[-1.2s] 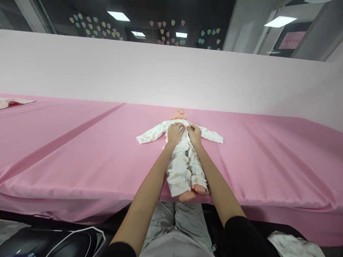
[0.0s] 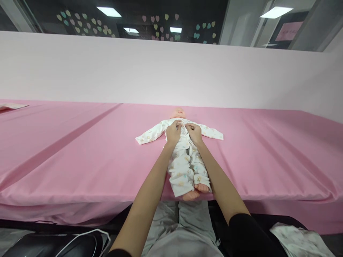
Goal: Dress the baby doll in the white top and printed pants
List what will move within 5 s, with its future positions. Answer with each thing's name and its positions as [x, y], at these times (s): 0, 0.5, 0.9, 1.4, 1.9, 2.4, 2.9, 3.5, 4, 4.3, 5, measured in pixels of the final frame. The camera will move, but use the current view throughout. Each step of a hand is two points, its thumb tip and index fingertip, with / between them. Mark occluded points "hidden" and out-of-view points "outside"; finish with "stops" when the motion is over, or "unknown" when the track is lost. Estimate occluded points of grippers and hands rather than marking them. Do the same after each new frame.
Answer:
left hand: [181, 124]/[183, 122] [182, 125]/[182, 122] [180, 125]/[180, 123] [180, 125]/[180, 125] [178, 126]/[180, 125] [177, 126]/[180, 126] [178, 127]/[178, 127] [178, 127]/[179, 127] [177, 128]/[181, 128] stops

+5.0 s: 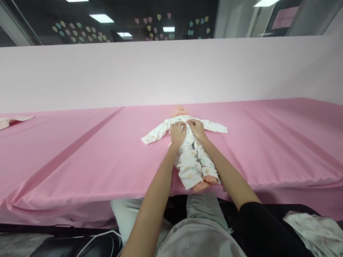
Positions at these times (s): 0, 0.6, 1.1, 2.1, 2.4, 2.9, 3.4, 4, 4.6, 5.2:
left hand: [184, 126]/[186, 126] [189, 129]/[190, 128] stops
right hand: [188, 122]/[185, 123] [192, 128]/[190, 128] [194, 125]/[191, 124] [192, 127]/[191, 122] [191, 129]/[189, 123] [192, 129]/[187, 129] [194, 129]/[192, 128] [190, 128]/[192, 128] [191, 128]/[193, 126] [190, 127]/[190, 125]

